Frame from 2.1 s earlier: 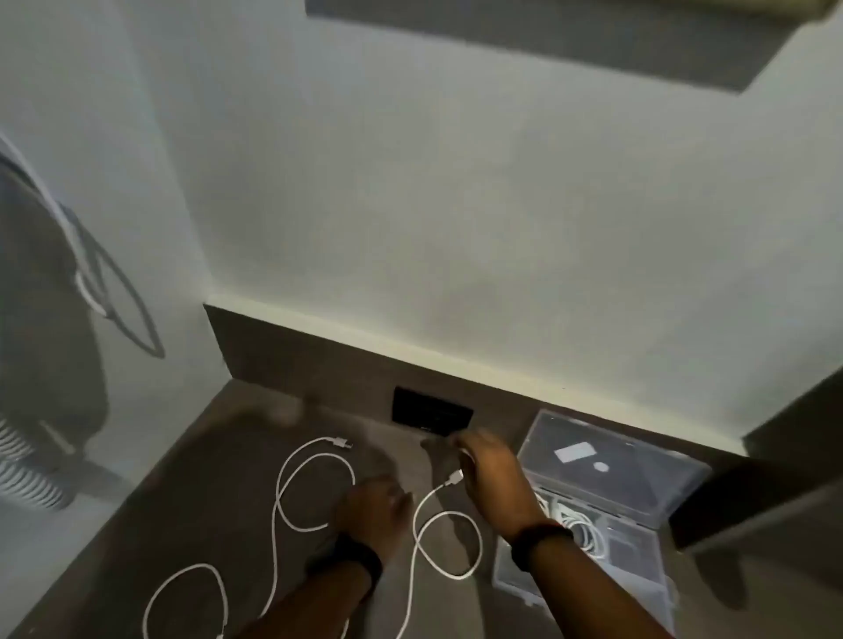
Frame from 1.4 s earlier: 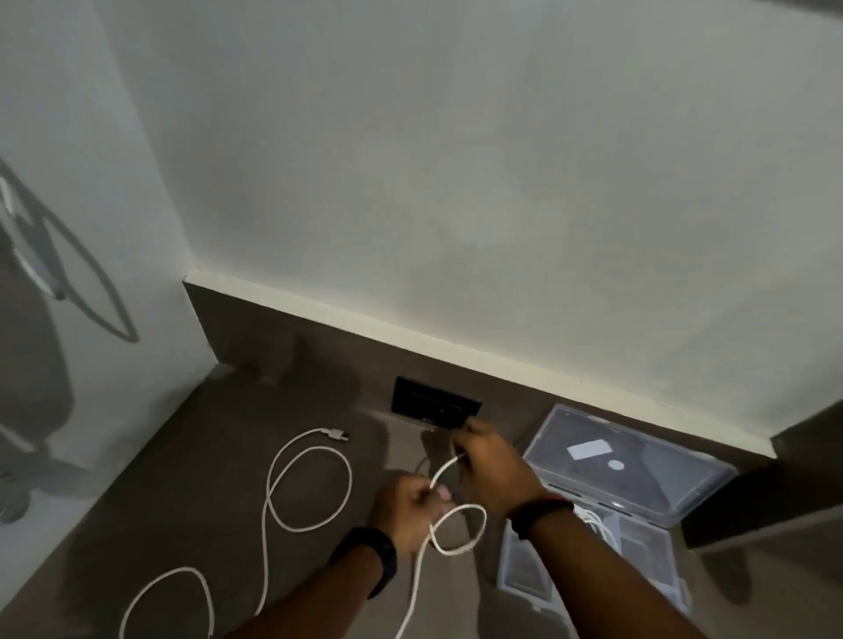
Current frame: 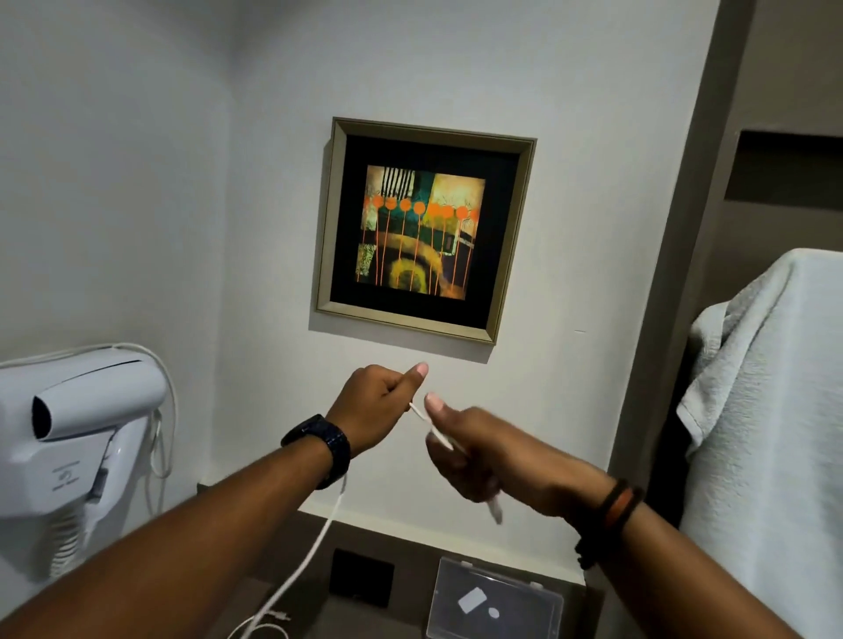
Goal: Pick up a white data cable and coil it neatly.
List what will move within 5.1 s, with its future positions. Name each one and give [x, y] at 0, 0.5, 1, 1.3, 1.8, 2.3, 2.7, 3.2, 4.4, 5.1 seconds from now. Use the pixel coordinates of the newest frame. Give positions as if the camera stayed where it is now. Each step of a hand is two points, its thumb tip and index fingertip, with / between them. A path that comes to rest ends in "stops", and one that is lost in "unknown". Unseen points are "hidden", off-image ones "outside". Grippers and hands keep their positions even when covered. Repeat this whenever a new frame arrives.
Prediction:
white data cable: [419, 415] [446, 370] [563, 297] [449, 390] [611, 329] [556, 375] [561, 388] [543, 333] [539, 423] [554, 457]
left hand: [424, 365]/[393, 415] [434, 331]/[399, 378] [459, 367]/[425, 421] [434, 339]/[401, 390] [514, 386]/[480, 427] [520, 418]/[514, 451] [484, 390]/[479, 430] [485, 393]/[498, 436] [507, 419]/[524, 404] [524, 442]/[539, 444]
right hand: [423, 389]/[467, 448] [452, 367]/[509, 401] [535, 277]/[525, 281] [471, 388]/[521, 460] [580, 307]/[569, 308] [503, 382]/[537, 423] [517, 411]/[566, 426] [519, 315]/[497, 326] [524, 423]/[510, 428] [568, 441]/[568, 434]

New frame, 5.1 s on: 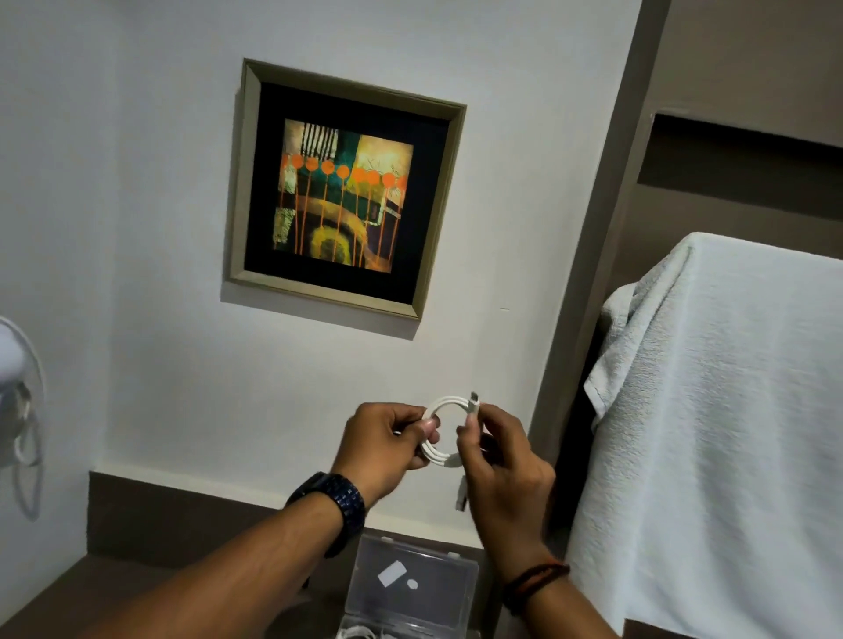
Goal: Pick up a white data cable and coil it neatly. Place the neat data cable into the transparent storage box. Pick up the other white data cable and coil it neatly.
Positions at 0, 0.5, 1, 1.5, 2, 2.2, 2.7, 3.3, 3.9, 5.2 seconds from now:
white data cable: [449, 431] [447, 465] [394, 536] [351, 632] outside outside outside outside outside hidden
white data cable: [162, 621] [162, 621] [162, 621] [162, 621] [162, 621] [162, 621] [162, 621] [162, 621] [162, 621] [230, 458]
left hand: [431, 418]/[443, 419] [426, 441]/[435, 453] [383, 523]/[394, 518] [345, 633]/[349, 627] outside outside outside outside [243, 634]/outside [248, 397]/[208, 437]
right hand: [469, 416]/[471, 408] [461, 432]/[452, 459] [404, 540]/[403, 534] outside/[366, 638] outside outside outside outside outside [240, 502]/[264, 505]

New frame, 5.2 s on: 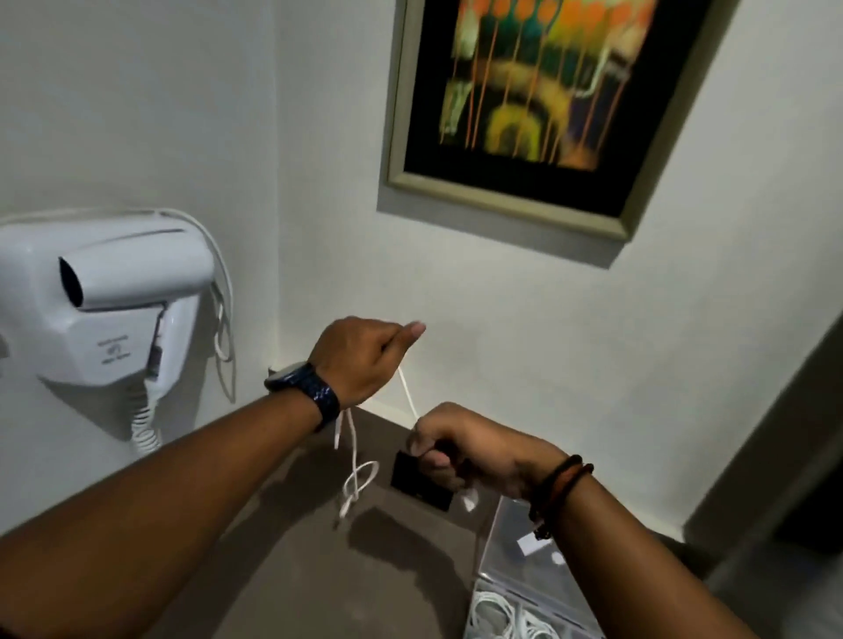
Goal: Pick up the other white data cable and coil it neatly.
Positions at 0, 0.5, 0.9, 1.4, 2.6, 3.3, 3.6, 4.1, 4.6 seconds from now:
white data cable: [403, 393] [518, 211] hidden hidden [651, 327] [801, 216] outside [799, 266] [746, 295]
left hand: [421, 324]/[377, 363] [481, 165]/[428, 250] [530, 186]/[468, 280] [525, 162]/[476, 270] [572, 214]/[510, 284] [642, 351]/[644, 401] [607, 253]/[627, 227] [693, 268]/[707, 240] [671, 294]/[690, 261]
right hand: [416, 447]/[446, 458] [573, 181]/[651, 277] unknown

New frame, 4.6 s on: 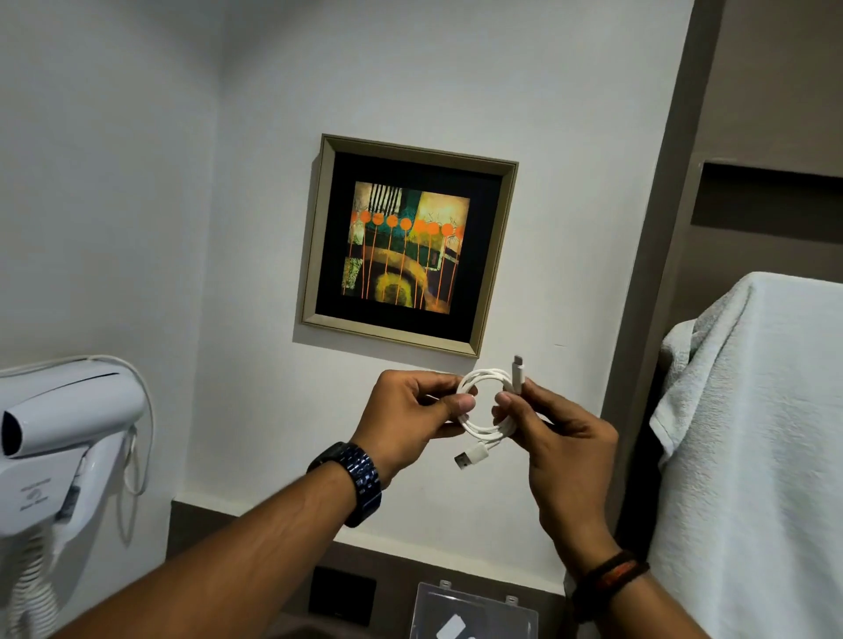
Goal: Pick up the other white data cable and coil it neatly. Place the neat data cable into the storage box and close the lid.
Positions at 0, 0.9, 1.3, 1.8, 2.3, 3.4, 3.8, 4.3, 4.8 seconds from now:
white data cable: [487, 403] [514, 469] [501, 564] outside outside stops
transparent storage box with hinged lid: [474, 615] [474, 615] [474, 615] [474, 615] [474, 615] outside outside outside outside
left hand: [468, 403]/[474, 385] [496, 446]/[496, 435] [486, 553]/[489, 541] outside outside outside/[420, 596] outside/[439, 637] outside outside
right hand: [504, 402]/[517, 372] [524, 440]/[514, 471] [510, 565]/[506, 563] outside outside outside outside outside outside

